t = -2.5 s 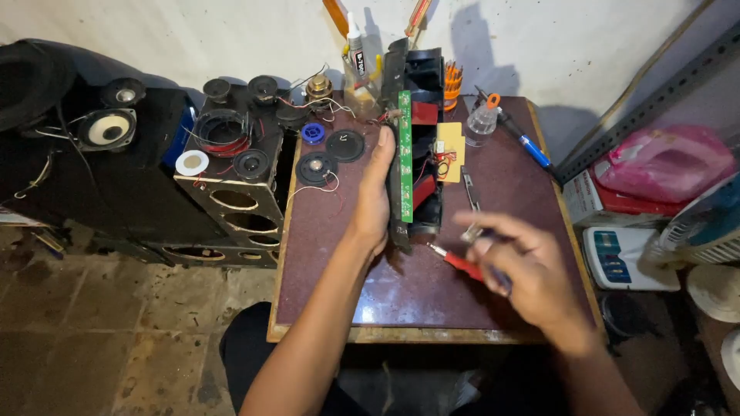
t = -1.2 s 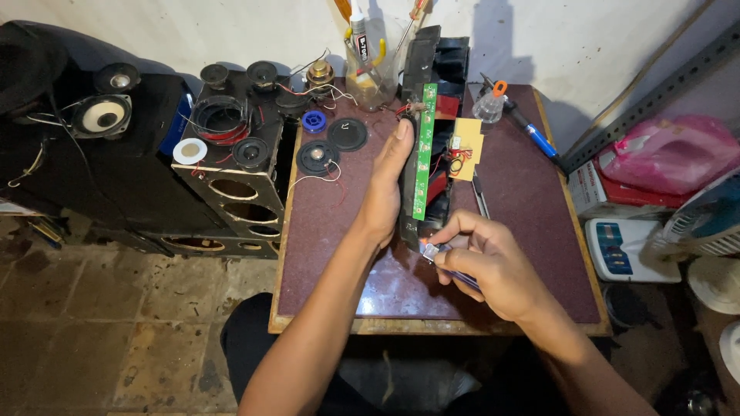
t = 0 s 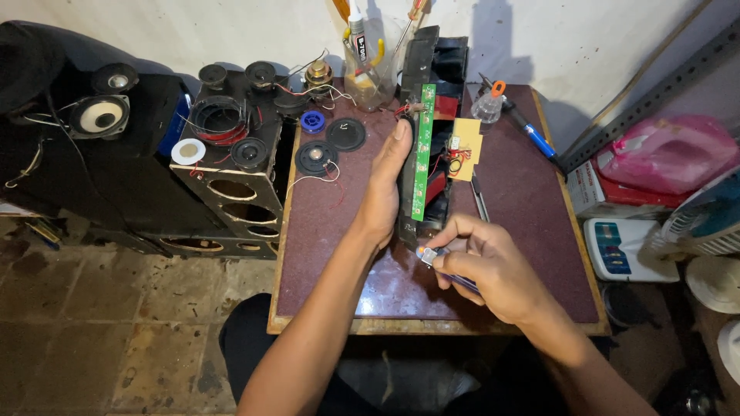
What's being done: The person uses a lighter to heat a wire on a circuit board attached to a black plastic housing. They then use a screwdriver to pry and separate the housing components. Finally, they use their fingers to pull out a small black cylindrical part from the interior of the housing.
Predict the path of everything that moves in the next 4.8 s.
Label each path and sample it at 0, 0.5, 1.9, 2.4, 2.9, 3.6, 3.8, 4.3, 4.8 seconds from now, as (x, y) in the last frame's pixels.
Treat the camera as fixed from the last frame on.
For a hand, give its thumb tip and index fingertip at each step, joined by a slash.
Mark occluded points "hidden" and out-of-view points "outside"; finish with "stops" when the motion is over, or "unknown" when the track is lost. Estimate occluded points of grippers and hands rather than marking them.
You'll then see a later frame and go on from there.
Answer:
black plastic speaker housing with circuit boards: (434, 139) (435, 139) (431, 139) (414, 137) (406, 136) (402, 134) (400, 133) (390, 131) (393, 131)
blue lighter: (451, 272) (454, 270) (453, 268) (521, 236) (525, 231) (523, 247) stops
red-handled screwdriver: (465, 256) (465, 256) (465, 256) (465, 256) (465, 256) (456, 249) (452, 251) (452, 292) (446, 295)
left hand: (418, 120)/(436, 107) (418, 123)/(437, 113) (408, 125)/(428, 111) (368, 118)/(394, 104) (366, 103)/(425, 100) (358, 97)/(425, 99) (356, 97)/(423, 100) (337, 126)/(421, 106) (341, 133)/(366, 107)
right hand: (437, 263)/(428, 249) (439, 260)/(429, 244) (437, 256)/(430, 242) (511, 222)/(502, 204) (505, 228)/(504, 210) (448, 249)/(453, 238) (447, 255)/(448, 249) (432, 274)/(423, 261) (424, 272)/(413, 259)

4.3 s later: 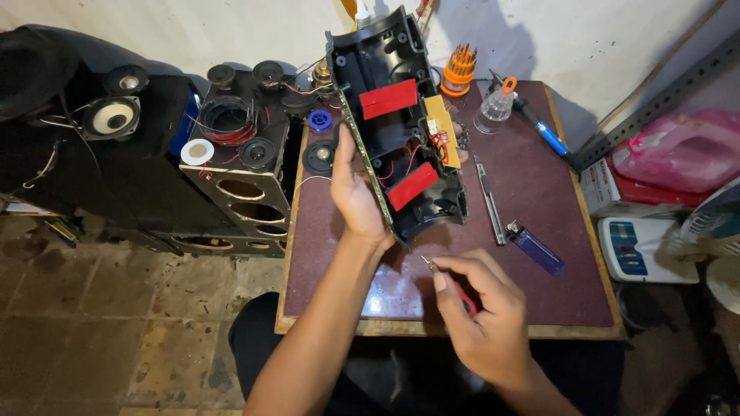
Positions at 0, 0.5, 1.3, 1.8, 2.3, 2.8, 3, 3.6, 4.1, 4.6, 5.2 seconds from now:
black plastic speaker housing with circuit boards: (398, 131) (401, 130) (394, 129) (399, 131) (396, 130) (401, 132) (410, 133) (408, 132) (423, 137) (436, 142) (446, 149)
red-handled screwdriver: (461, 295) (456, 298) (454, 290) (461, 293) (461, 293) (460, 290) (459, 289) (458, 285) (456, 277) stops
left hand: (344, 126)/(430, 105) (348, 132)/(374, 106) (343, 137)/(362, 109) (344, 136)/(370, 108) (344, 137)/(368, 108) (348, 137)/(372, 108) (357, 136)/(385, 108) (354, 144)/(368, 115) (386, 158)/(376, 131) (395, 159)/(386, 128) (400, 131)/(433, 115)
right hand: (441, 277)/(432, 262) (433, 274)/(422, 261) (434, 269)/(429, 258) stops

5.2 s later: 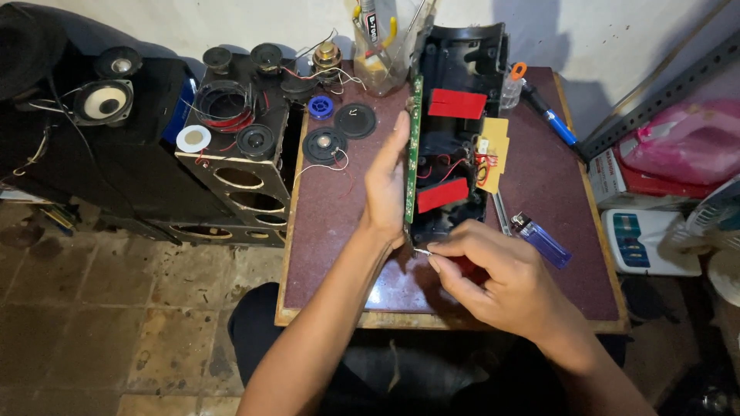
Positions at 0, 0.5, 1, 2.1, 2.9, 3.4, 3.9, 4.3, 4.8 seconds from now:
black plastic speaker housing with circuit boards: (453, 136) (450, 133) (441, 130) (437, 127) (435, 128) (430, 126) stops
red-handled screwdriver: (460, 265) (467, 275) (466, 288) (480, 290) (456, 285) (453, 283) (455, 280) stops
left hand: (406, 118)/(441, 101) (399, 125)/(419, 105) (399, 148)/(389, 117) (384, 127)/(397, 107) (388, 141)/(384, 114) (389, 148)/(381, 118) (390, 147)/(383, 116) (378, 127)/(386, 103) (381, 130)/(386, 105)
right hand: (436, 261)/(435, 249) (440, 262)/(437, 257) (441, 268)/(438, 267) (453, 275)/(445, 285) (434, 265)/(437, 256) (432, 257)/(436, 255) stops

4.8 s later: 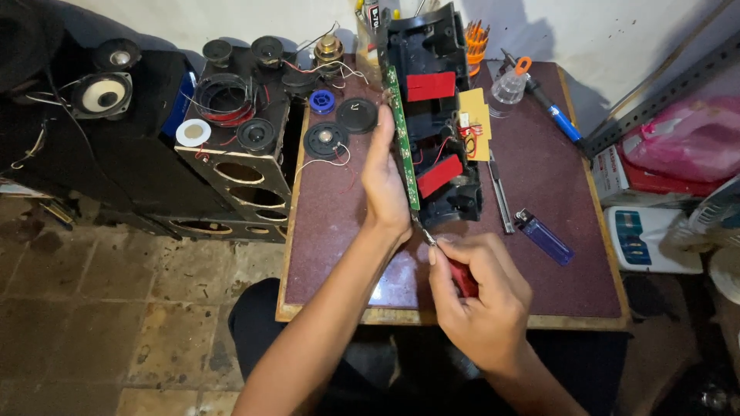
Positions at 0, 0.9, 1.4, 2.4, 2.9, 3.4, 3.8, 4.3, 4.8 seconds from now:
black plastic speaker housing with circuit boards: (431, 119) (430, 120) (437, 127) (426, 120) (420, 117) (413, 119) (416, 119) stops
red-handled screwdriver: (459, 275) (466, 275) (464, 271) (483, 279) (478, 248) (467, 249) (479, 247) (488, 275) (472, 269)
left hand: (383, 125)/(388, 100) (387, 134)/(384, 108) (390, 118)/(411, 94) (369, 118)/(400, 92) (369, 124)/(384, 93) (386, 130)/(409, 105) (373, 126)/(385, 95) (365, 148)/(357, 120) (362, 127)/(383, 96)
right hand: (438, 250)/(440, 248) (442, 251)/(447, 249) (442, 245)/(448, 251) (451, 256)/(449, 255) (466, 240)/(457, 227) (434, 225)/(444, 227) (454, 230)/(454, 230) (466, 254)/(449, 256) (454, 258)/(452, 243)

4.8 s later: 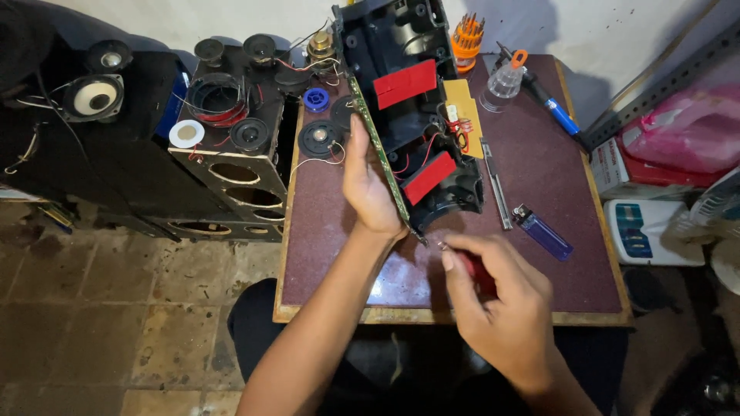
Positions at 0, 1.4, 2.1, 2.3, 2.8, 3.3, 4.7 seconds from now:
black plastic speaker housing with circuit boards: (413, 118) (436, 124) (452, 129) (454, 130) (457, 131) (454, 128) (433, 122)
left hand: (355, 124)/(376, 93) (386, 133)/(388, 106) (401, 118)/(417, 98) (407, 114)/(440, 93) (412, 116)/(439, 94) (411, 106)/(442, 96) (384, 116)/(399, 90)
right hand: (449, 256)/(447, 241) (439, 250)/(435, 247) (434, 250)/(430, 244) (434, 249)/(431, 242) (426, 246)/(432, 251) (418, 239)/(426, 246) (433, 241)/(431, 232)

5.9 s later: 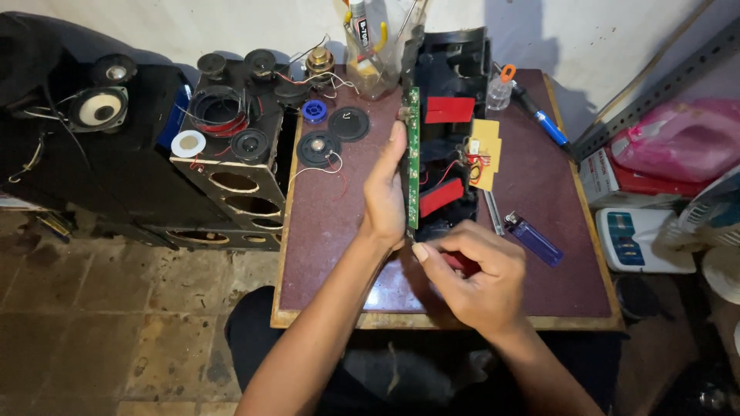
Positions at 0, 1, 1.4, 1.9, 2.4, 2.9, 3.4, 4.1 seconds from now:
black plastic speaker housing with circuit boards: (445, 140) (442, 138) (407, 130) (417, 138) (424, 134) (419, 132) (414, 133) (403, 129)
red-handled screwdriver: (457, 262) (452, 264) (490, 247) (490, 239) (491, 230) (494, 234) (512, 238) (507, 256)
left hand: (413, 121)/(430, 97) (397, 124)/(436, 105) (356, 114)/(407, 102) (365, 111)/(433, 100) (369, 108)/(444, 96) (365, 110)/(431, 92) (361, 112)/(424, 101) (343, 117)/(444, 108)
right hand: (416, 242)/(425, 255) (431, 247)/(431, 245) (496, 245)/(484, 231) (491, 226)/(473, 229) (454, 221)/(457, 231) (456, 221)/(451, 227) (490, 220)/(466, 225) (472, 236)/(468, 228)

